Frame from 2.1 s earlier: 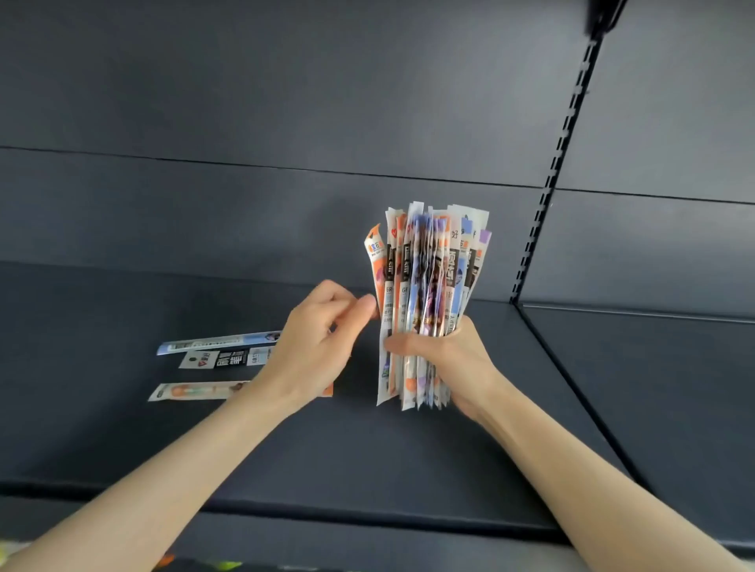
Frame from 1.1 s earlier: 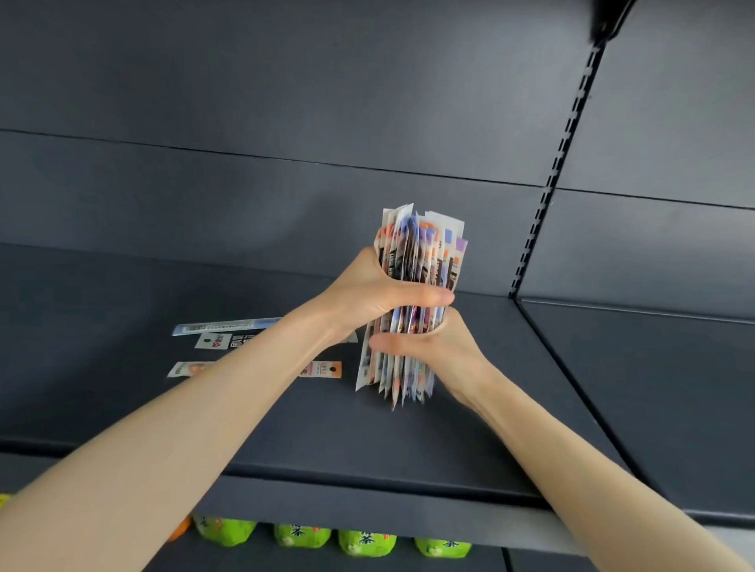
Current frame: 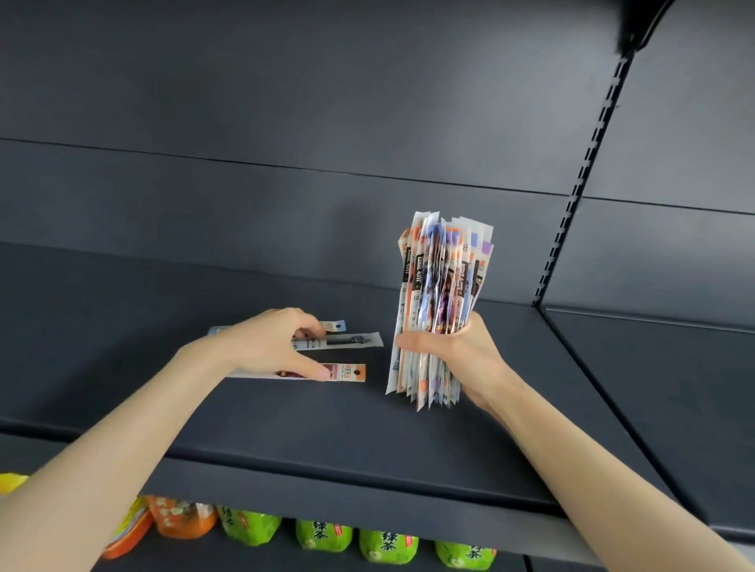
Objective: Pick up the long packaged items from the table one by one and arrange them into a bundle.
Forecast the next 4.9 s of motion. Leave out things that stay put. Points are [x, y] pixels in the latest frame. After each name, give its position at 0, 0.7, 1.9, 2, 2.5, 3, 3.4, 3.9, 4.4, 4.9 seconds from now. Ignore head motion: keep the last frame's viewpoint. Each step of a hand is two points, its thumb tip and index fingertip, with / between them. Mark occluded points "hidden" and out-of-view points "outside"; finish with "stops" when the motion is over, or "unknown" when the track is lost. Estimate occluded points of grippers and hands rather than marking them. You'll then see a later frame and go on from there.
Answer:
bundle of long packets: [439, 309] [437, 307] [356, 243] [354, 242] [342, 254] [377, 244] [353, 251] [373, 254] [338, 258] [293, 254]
long packet with orange end: [289, 373] [315, 350] [271, 226] [268, 219] hidden hidden hidden hidden hidden hidden
long white and black packet: [309, 343] [314, 343] [212, 208] [200, 201] [188, 202] [208, 216] [237, 219] [278, 241] hidden hidden
long blue packet: [281, 329] [281, 329] [281, 329] [281, 329] [281, 329] [281, 329] [281, 329] [273, 329] [302, 265] [265, 266]
left hand: [331, 372]/[329, 334] [333, 347]/[327, 349] [294, 241]/[306, 234] [286, 239]/[296, 232] [260, 237]/[263, 234] [281, 256]/[280, 244] [290, 279]/[300, 275] [277, 330]/[280, 321] [290, 270]/[301, 272] [281, 216]/[301, 215]
right hand: [393, 342]/[402, 311] [393, 337]/[403, 306] [309, 258]/[328, 239] [306, 252]/[328, 237] [302, 266]/[318, 246] [335, 252]/[349, 238] [314, 266]/[323, 246] [332, 264]/[347, 248] [301, 280]/[311, 257] [272, 284]/[276, 256]

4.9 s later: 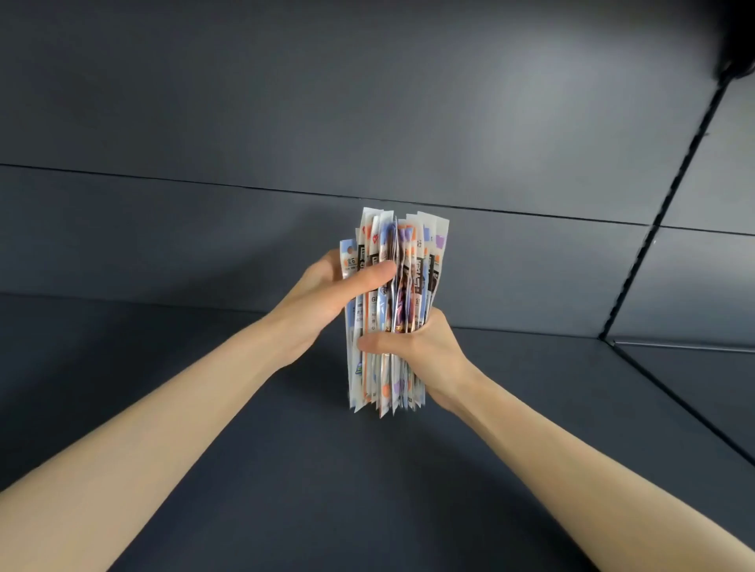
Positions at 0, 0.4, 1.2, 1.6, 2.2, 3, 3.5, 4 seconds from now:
bundle of long packets: [392, 310] [356, 304] [350, 301] [348, 299] [349, 302] [347, 303] [484, 329] outside
left hand: [397, 270]/[395, 260] [382, 285]/[374, 256] [379, 302]/[372, 265] [377, 289]/[367, 254] [378, 304]/[369, 264] [376, 296]/[376, 274] [544, 311]/[541, 289] outside
right hand: [359, 345]/[363, 311] [329, 328]/[349, 280] [330, 343]/[336, 291] [327, 335]/[332, 287] [326, 347]/[333, 296] [319, 345]/[324, 306] [440, 378]/[439, 332] outside

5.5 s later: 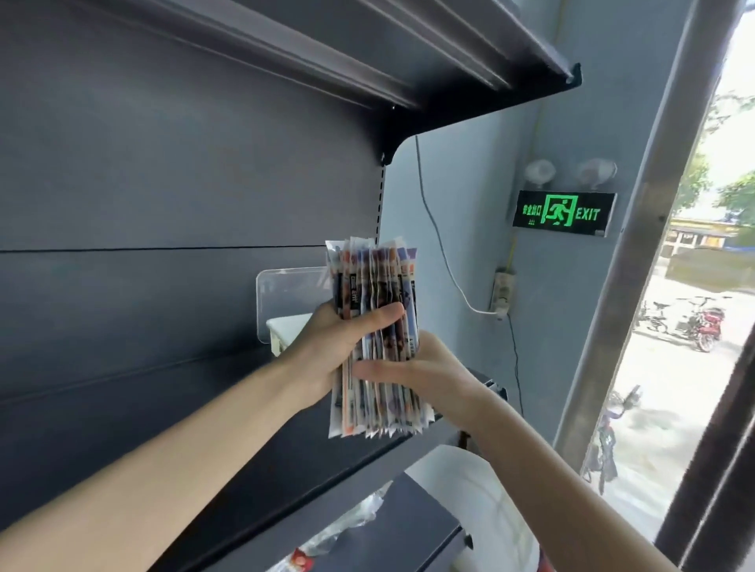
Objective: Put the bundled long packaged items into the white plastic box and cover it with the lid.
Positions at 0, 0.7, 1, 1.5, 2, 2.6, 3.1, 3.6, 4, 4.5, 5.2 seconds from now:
bundle of long packets: [375, 337] [342, 274] [314, 295] [322, 315] [320, 338] [317, 345] [322, 342] stops
clear plastic lid: [297, 304] [297, 304] [297, 304] [297, 304] [297, 304] [297, 304] [297, 304] [297, 304] [316, 287] [319, 329] [319, 329]
left hand: [402, 310]/[402, 295] [375, 241]/[356, 252] [354, 269]/[341, 268] [333, 279]/[325, 303] [306, 290]/[280, 302] [324, 312]/[318, 337] [336, 303]/[325, 331] [285, 289]/[267, 294] [275, 272]/[284, 287] [292, 327]/[284, 314] [293, 329]/[289, 317]
right hand: [357, 367]/[356, 351] [358, 291]/[347, 268] [345, 312]/[331, 288] [351, 332]/[332, 312] [345, 332]/[332, 313] [345, 322]/[329, 327] [349, 316]/[347, 330] [351, 287]/[353, 278] [372, 262]/[359, 282] [362, 315]/[354, 300] [365, 319]/[356, 304]

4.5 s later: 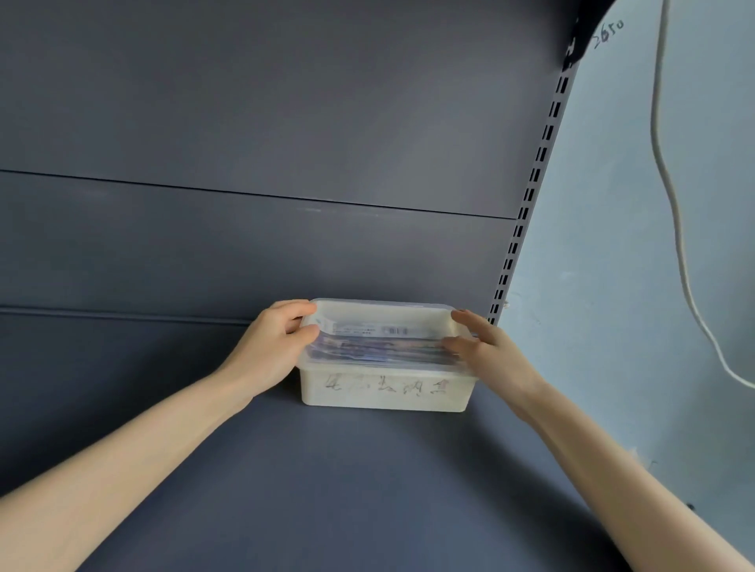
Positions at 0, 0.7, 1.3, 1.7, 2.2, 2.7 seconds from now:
left hand: [315, 323]/[321, 301] [316, 326]/[327, 307] [361, 317]/[342, 289] [364, 318]/[345, 284] [362, 318]/[345, 285] [347, 315]/[344, 293]
right hand: [441, 335]/[445, 306] [445, 344]/[447, 312] [424, 320]/[426, 296] stops

